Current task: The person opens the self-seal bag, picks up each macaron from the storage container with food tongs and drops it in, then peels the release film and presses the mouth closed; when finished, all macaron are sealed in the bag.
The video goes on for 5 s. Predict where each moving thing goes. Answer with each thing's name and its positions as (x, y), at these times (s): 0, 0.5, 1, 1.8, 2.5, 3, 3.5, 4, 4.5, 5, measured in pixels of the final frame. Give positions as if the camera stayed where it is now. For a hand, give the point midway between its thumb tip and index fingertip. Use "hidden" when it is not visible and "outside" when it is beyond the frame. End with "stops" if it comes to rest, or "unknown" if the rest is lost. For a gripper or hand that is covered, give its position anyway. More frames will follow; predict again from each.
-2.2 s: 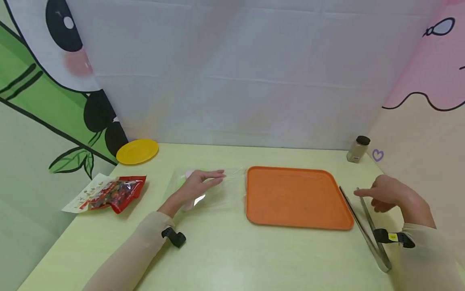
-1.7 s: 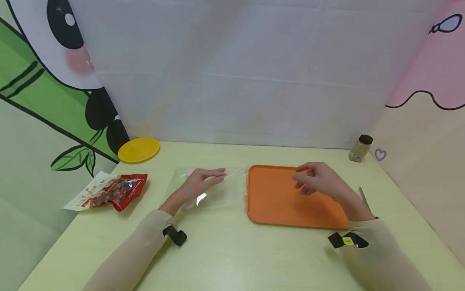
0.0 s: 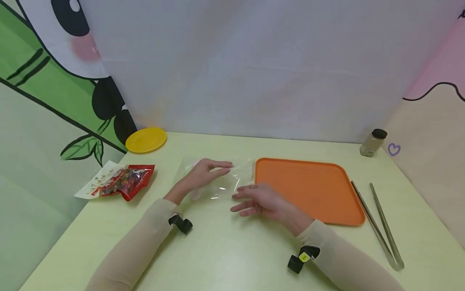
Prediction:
clear self-seal bag with macarons: (217, 182) (219, 180) (217, 180) (206, 204) (211, 205) (212, 201) stops
left hand: (225, 168) (219, 155) (206, 163) (187, 185) (184, 189) (188, 166) (188, 163) (187, 160) (189, 165) (191, 175)
right hand: (231, 192) (230, 193) (230, 194) (237, 174) (238, 165) (236, 165) (223, 156) (183, 156) (185, 150) (181, 154)

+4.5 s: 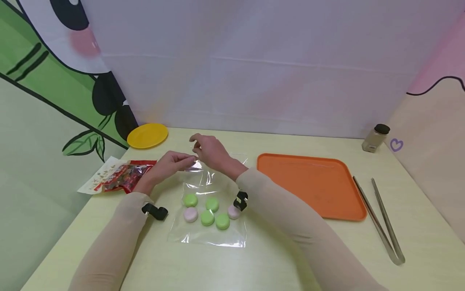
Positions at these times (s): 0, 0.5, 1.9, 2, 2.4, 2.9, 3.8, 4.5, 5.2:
left hand: (190, 161) (192, 171) (192, 173) (192, 173) (192, 174) (193, 175) (192, 174) stops
right hand: (186, 146) (182, 150) (186, 154) (186, 155) (184, 153) (184, 154) (183, 155) (187, 147) (212, 128)

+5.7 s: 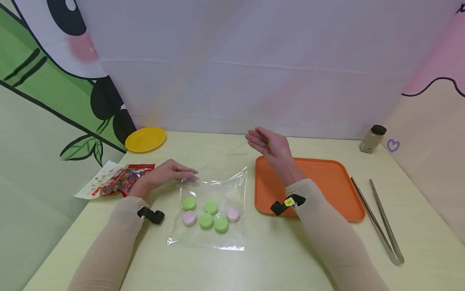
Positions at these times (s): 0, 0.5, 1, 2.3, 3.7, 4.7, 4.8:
thin transparent release film strip: (237, 149) (256, 151) (269, 151) (295, 164) (308, 168) stops
right hand: (248, 128) (279, 135) (296, 136) (297, 157) (315, 166) (234, 159) (233, 160)

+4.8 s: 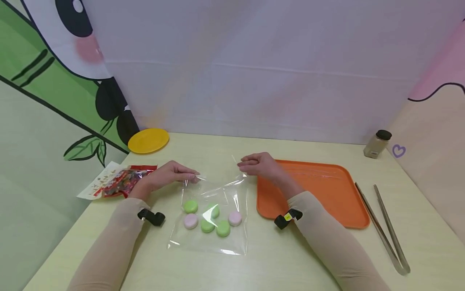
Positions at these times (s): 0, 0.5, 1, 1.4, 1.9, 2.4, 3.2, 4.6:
left hand: (190, 175) (190, 169) (188, 162) (188, 160) (186, 157) stops

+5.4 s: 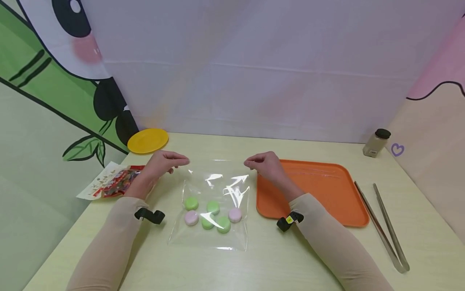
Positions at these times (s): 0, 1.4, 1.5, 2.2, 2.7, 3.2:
clear self-seal bag with macarons: (213, 202) (215, 203) (215, 203) (218, 199) (220, 194) (220, 195)
left hand: (183, 160) (184, 159) (185, 160) (190, 156) (192, 157) unknown

